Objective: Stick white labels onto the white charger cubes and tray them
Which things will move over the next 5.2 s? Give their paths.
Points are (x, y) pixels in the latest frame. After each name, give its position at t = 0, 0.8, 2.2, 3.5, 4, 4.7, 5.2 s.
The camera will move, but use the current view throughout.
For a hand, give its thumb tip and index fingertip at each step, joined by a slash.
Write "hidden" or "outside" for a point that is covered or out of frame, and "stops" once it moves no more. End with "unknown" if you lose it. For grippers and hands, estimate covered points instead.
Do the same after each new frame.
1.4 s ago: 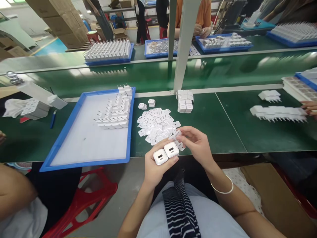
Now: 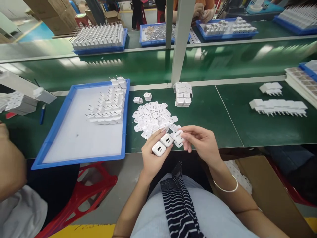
white charger cube: (158, 149) (164, 158) (166, 158) (165, 157) (157, 157) (158, 151) (161, 150)
white charger cube: (167, 140) (173, 148) (175, 147) (174, 148) (170, 151) (169, 148) (170, 148)
white square label: (178, 138) (174, 147) (176, 147) (174, 148) (170, 151) (168, 148) (168, 147)
left hand: (172, 145)/(167, 132) (177, 153)/(176, 138) (177, 152)/(177, 139) (178, 153)/(177, 140) (177, 161)/(172, 144) (173, 153)/(170, 142) (172, 154)/(174, 145)
right hand: (181, 133)/(178, 132) (177, 144)/(175, 145) (178, 144)/(179, 142) (174, 145)/(182, 144) (178, 140)/(182, 136) (173, 132)/(169, 133) (178, 137)/(180, 140)

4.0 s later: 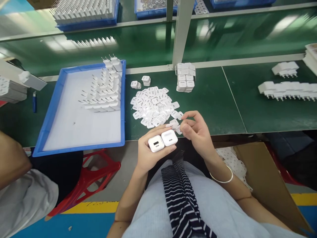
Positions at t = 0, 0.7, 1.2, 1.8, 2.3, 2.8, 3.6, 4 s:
white charger cube: (156, 143) (157, 138) (160, 137) (157, 128) (171, 127) (172, 128) (173, 129) (174, 131)
white charger cube: (169, 138) (168, 135) (170, 135) (166, 121) hidden hidden (184, 123) (184, 121)
white square label: (169, 138) (168, 135) (170, 135) hidden hidden hidden hidden (184, 121)
white square label: (174, 124) (171, 122) (173, 120) (171, 127) (173, 128) (174, 129) stops
left hand: (177, 147)/(172, 131) (173, 140)/(169, 129) (171, 140)/(174, 132) (171, 126)/(169, 114) (182, 128)/(186, 110) (183, 129)/(187, 112) (182, 129)/(187, 113) (181, 129)/(189, 114)
right hand: (179, 126)/(182, 122) (173, 119)/(169, 119) (178, 123)/(180, 127) (172, 129)/(168, 124) (176, 129)/(173, 125) (175, 130)/(172, 125) (175, 130)/(174, 124) (176, 131)/(177, 119)

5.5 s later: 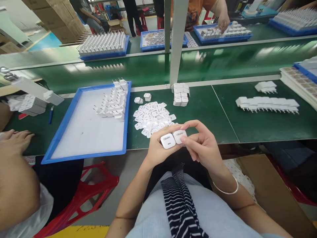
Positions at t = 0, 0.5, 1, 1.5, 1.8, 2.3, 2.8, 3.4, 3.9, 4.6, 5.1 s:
white charger cube: (167, 141) (166, 141) (148, 153) (102, 156) (112, 147) (113, 144) (111, 148) (116, 144) stops
white charger cube: (180, 136) (178, 136) (159, 145) (120, 141) (117, 137) (114, 136) (112, 139) (117, 136) stops
white square label: (180, 136) (178, 136) (159, 145) hidden hidden hidden hidden hidden hidden hidden hidden
white square label: (167, 141) (166, 141) (148, 153) hidden hidden hidden hidden hidden hidden hidden hidden
bunch of white chargers: (244, 103) (244, 103) (244, 103) (244, 103) (244, 103) (244, 103) (244, 103) (245, 99) (241, 105) (192, 120) (198, 119)
left hand: (186, 144)/(183, 128) (183, 143)/(181, 127) (167, 155)/(161, 135) (109, 153)/(99, 149) (116, 151)/(111, 143) (119, 141)/(117, 147) (122, 145)/(114, 142) (157, 148)/(162, 140) (159, 148)/(161, 143) (159, 136)/(156, 131) (157, 136)/(156, 128)
right hand: (180, 137)/(182, 131) (173, 143)/(177, 131) (164, 143)/(158, 142) (120, 143)/(118, 137) (119, 140)/(110, 130) (117, 138)/(114, 136) (116, 140)/(108, 131) (232, 100)/(249, 95) (234, 106)/(253, 101) (178, 121)/(184, 111) (162, 132)/(160, 127)

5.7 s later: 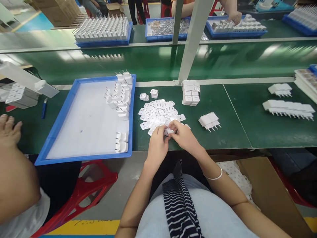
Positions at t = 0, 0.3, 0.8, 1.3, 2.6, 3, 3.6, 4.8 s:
white square label: (166, 132) (167, 129) (168, 127) (166, 124) (168, 131) (174, 132) (176, 136) (181, 146)
white square label: (170, 131) (171, 129) (176, 126) (184, 125) (206, 138) (228, 151) (229, 154) (186, 145)
left hand: (166, 137)/(168, 128) (169, 130)/(167, 127) (169, 127)/(164, 123) (170, 125)/(168, 127) (172, 131)/(171, 139) (176, 133)/(173, 138) (179, 136)/(176, 137) (181, 142)/(187, 154)
right hand: (171, 133)/(169, 129) (170, 132)/(171, 128) (175, 125)/(176, 123) (182, 124)/(183, 126) (201, 137)/(200, 141) (228, 145)/(225, 149) (231, 148)/(225, 151) (185, 146)/(186, 148)

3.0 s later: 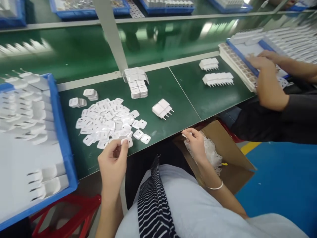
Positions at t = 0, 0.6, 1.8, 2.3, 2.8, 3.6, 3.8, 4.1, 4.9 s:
white square label: (125, 141) (129, 144) (135, 155) (120, 159) (106, 162) (113, 159) (111, 158) (118, 157) (124, 163)
white square label: (185, 136) (185, 138) (140, 151) hidden hidden hidden hidden hidden hidden
white square label: hidden hidden hidden hidden (127, 144) (128, 140) (130, 138) (127, 149) (123, 158)
left hand: (127, 142)/(128, 147) (130, 144)/(130, 145) (131, 152)/(144, 160) (136, 160)/(142, 169) (107, 163)/(106, 152) (113, 159)/(115, 150) (112, 158)/(114, 149) (119, 156)/(120, 146) (120, 160)/(124, 151)
right hand: (183, 130)/(183, 134) (185, 133)/(183, 137) (140, 152)/(141, 154) (137, 159)/(139, 164) (130, 144)/(133, 146) (129, 139)/(132, 136) (130, 140)/(132, 137) (126, 152)/(132, 148) (125, 159)/(122, 156)

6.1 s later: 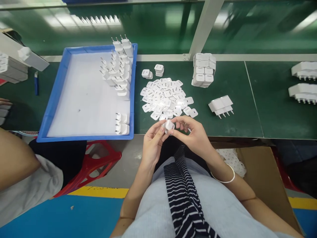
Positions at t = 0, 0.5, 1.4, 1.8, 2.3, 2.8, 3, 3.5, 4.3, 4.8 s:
white square label: (165, 129) (171, 143) (165, 131) (167, 134) (167, 134) (165, 134) (156, 134) (151, 132) (161, 141) (168, 144)
white square label: (169, 125) (173, 143) (169, 128) (168, 134) (173, 132) hidden hidden hidden hidden hidden
white square label: hidden hidden hidden hidden hidden hidden hidden (164, 119) (169, 119) (168, 141)
left hand: (164, 127)/(164, 122) (169, 135)/(177, 138) (164, 129)/(164, 125) (166, 131)/(169, 126) (168, 133)/(168, 127) (164, 133)/(165, 129) (155, 131)/(156, 127) (150, 131)/(151, 126) (157, 136)/(163, 134) (166, 141)/(170, 135)
right hand: (171, 130)/(171, 125) (175, 142)/(169, 142) (170, 133)/(169, 126) (171, 136)/(166, 129) (174, 137)/(173, 131) (166, 133)/(171, 131) (167, 121)/(166, 116) (165, 121)/(163, 118) (169, 121)/(168, 120) (166, 144)/(163, 136)

